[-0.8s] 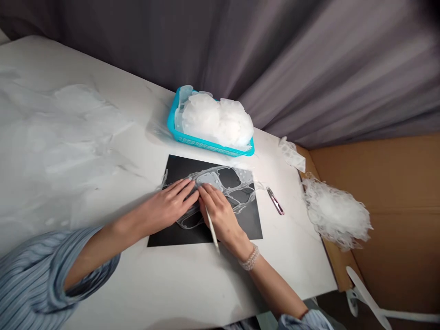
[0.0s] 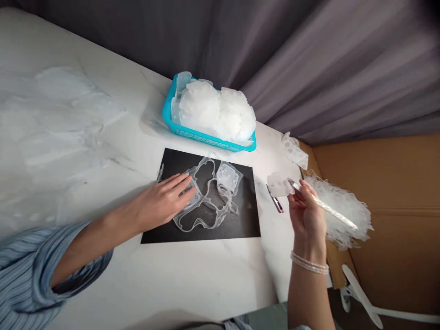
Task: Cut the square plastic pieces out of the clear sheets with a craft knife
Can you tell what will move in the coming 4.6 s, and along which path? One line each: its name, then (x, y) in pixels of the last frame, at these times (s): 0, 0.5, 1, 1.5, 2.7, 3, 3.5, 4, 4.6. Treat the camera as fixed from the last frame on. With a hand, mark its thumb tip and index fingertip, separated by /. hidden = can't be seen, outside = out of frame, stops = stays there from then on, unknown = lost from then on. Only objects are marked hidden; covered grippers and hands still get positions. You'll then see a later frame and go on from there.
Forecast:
white craft knife: (323, 205) (278, 193) (277, 193) (287, 197) (286, 196) (288, 197) (247, 241) (317, 155) (255, 154)
clear plastic sheet with cutouts: (208, 195) (206, 212) (206, 212) (206, 212) (206, 212) (206, 212) (206, 212) (206, 212) (203, 200)
square translucent plastic piece: (279, 184) (220, 187) (219, 187) (215, 186) (213, 187) (212, 188) (209, 190) (259, 146) hidden
square translucent plastic piece: (193, 193) (193, 193) (193, 193) (193, 193) (193, 193) (193, 193) (193, 193) (193, 193) (181, 198)
left hand: (185, 198)/(197, 193) (205, 188)/(209, 194) (201, 187)/(202, 192) (198, 185)/(202, 171) (194, 176)/(205, 173) (196, 182)/(203, 176) (194, 181)/(198, 169) (183, 172)/(191, 168) (182, 171)/(190, 170)
right hand: (300, 185)/(299, 182) (257, 178)/(248, 172) (259, 181)/(246, 176) (270, 182)/(249, 195) (269, 180)/(255, 193) (276, 180)/(258, 191) (228, 201)/(220, 195) (273, 143)/(267, 149) (250, 156)/(248, 158)

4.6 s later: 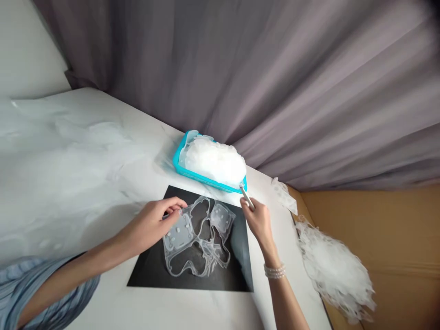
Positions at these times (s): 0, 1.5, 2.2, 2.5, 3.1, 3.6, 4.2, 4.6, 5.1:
white craft knife: (247, 197) (233, 225) (226, 224) (212, 234) (206, 254) (203, 256) (199, 266) (214, 233) (267, 224)
clear plastic sheet with cutouts: (198, 238) (199, 226) (198, 229) (201, 218) (205, 221) (206, 221) (206, 220) (200, 224) (201, 234)
square translucent plastic piece: (179, 235) (182, 207) (181, 213) (180, 212) (180, 212) (180, 212) (180, 210) (182, 206) (228, 211)
left hand: (184, 209)/(189, 208) (181, 254)/(183, 225) (180, 254)/(183, 225) (177, 257)/(175, 229) (175, 263)/(175, 229) (175, 263)/(174, 231) (176, 262)/(172, 232) (173, 264)/(175, 228) (182, 243)/(184, 229)
right hand: (242, 199)/(241, 200) (210, 218)/(204, 216) (200, 217)/(196, 212) (186, 230)/(178, 228) (185, 236)/(175, 235) (183, 237)/(173, 232) (181, 238)/(170, 233) (195, 217)/(188, 211) (251, 213)/(251, 208)

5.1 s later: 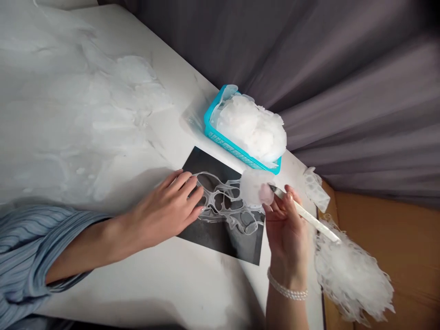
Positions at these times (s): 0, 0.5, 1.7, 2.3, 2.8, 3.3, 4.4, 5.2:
white craft knife: (305, 214) (277, 235) (256, 224) (268, 218) (270, 218) (274, 218) (268, 242) (273, 242)
clear plastic sheet with cutouts: (223, 202) (227, 183) stops
square translucent plastic piece: (256, 187) (198, 211) (197, 202) (204, 198) (208, 196) (208, 180) (195, 221) (198, 215)
left hand: (202, 205)/(204, 191) (217, 205)/(217, 213) (204, 184)/(214, 181) (199, 176)/(215, 189) (201, 182)/(214, 192) (207, 183)/(213, 188) (212, 214)/(214, 216) (212, 210)/(215, 211)
right hand: (286, 196)/(287, 191) (241, 198)/(238, 209) (222, 189)/(242, 200) (223, 190)/(247, 202) (226, 189)/(249, 201) (238, 183)/(254, 200) (232, 203)/(256, 221) (226, 208)/(242, 216)

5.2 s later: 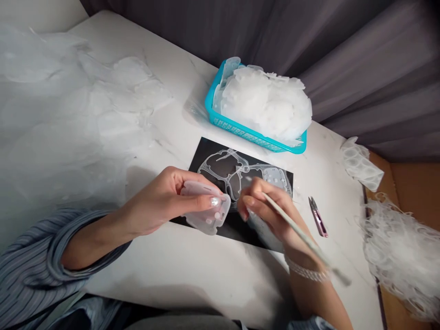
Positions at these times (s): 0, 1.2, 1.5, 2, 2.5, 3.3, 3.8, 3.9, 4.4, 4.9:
white craft knife: (300, 233) (377, 260) (290, 255) (292, 254) (287, 258) (287, 258) (287, 258) (286, 258) (285, 258) (290, 257)
square translucent plastic piece: (206, 208) (221, 210) (221, 204) (216, 211) (215, 215) stops
pink thread snips: (318, 217) (333, 222) (262, 219) (254, 220) (249, 223) (249, 224) (249, 226) (249, 226) (248, 226) (253, 231)
left hand: (221, 201)/(225, 202) (238, 200)/(239, 208) (238, 208)/(246, 206) (237, 210)/(247, 219) (241, 214)/(251, 220) (238, 215)/(254, 221) (237, 215)/(259, 222) (236, 215)/(258, 222) (234, 217)/(262, 221) (234, 220)/(258, 229)
right hand: (238, 197)/(259, 205) (329, 217)/(343, 233) (252, 229)/(276, 231) (248, 230)/(277, 240) (243, 233)/(272, 246) (243, 235)/(274, 249) (242, 238)/(272, 249) (242, 239)/(272, 250) (244, 239)/(270, 252) (247, 239)/(274, 253)

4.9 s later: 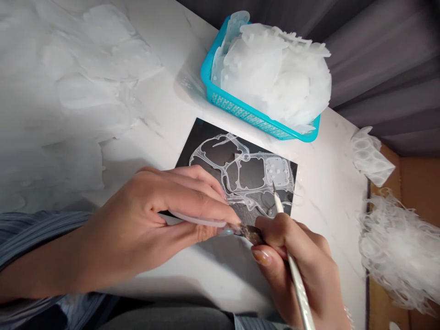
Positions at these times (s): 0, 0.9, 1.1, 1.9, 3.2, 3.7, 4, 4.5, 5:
white craft knife: (296, 272) (290, 272) (290, 272) (288, 275) (351, 288) outside (326, 327) (322, 326) (320, 324)
square translucent plastic piece: (201, 221) (202, 222) (202, 222) (200, 221) (206, 206) (198, 251) stops
pink thread snips: (250, 235) (247, 234) (247, 234) (243, 234) (307, 220) (261, 259) (259, 261) (257, 260) (255, 259)
left hand: (228, 222)/(259, 241) (225, 221)/(253, 239) (226, 222)/(249, 238) (220, 221)/(237, 237) (233, 206)/(234, 210) (232, 249)/(255, 275) (236, 252)/(266, 287) (235, 252)/(262, 287) (234, 250)/(249, 278)
right hand: (242, 243)/(274, 265) (241, 242)/(271, 267) (241, 245)/(273, 266) (241, 242)/(270, 265) (303, 225)/(315, 248) (255, 272)/(304, 315) (250, 273)/(301, 312) (249, 274)/(299, 317) (249, 274)/(292, 309)

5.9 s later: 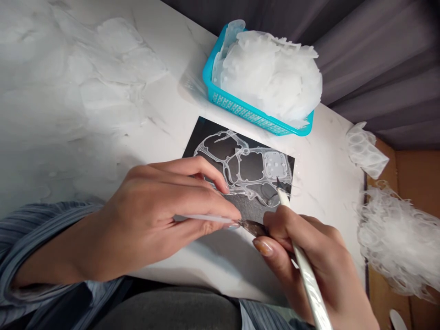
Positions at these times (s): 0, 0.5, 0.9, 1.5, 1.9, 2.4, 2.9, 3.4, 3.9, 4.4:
white craft knife: (305, 268) (306, 267) (307, 268) (357, 263) (342, 261) (313, 289) (309, 279) stops
square translucent plastic piece: (206, 218) (206, 218) (206, 217) (207, 198) (207, 187) (203, 215) stops
pink thread snips: (254, 228) (254, 228) (254, 226) (322, 205) (310, 204) (253, 232) stops
left hand: (234, 212)/(260, 229) (228, 212)/(243, 223) (229, 210)/(241, 220) (229, 194)/(241, 187) (232, 184)/(231, 190) (225, 215)/(238, 227) (222, 212)/(240, 226) (221, 211)/(236, 225) (221, 211)/(236, 221) (219, 207)/(235, 219)
right hand: (246, 241)/(283, 259) (249, 238)/(283, 261) (251, 235)/(289, 261) (317, 210)/(331, 238) (303, 207)/(315, 232) (250, 247)/(291, 276) (250, 246)/(282, 269) (248, 243)/(279, 270) (249, 244)/(277, 265) (252, 245)/(275, 268)

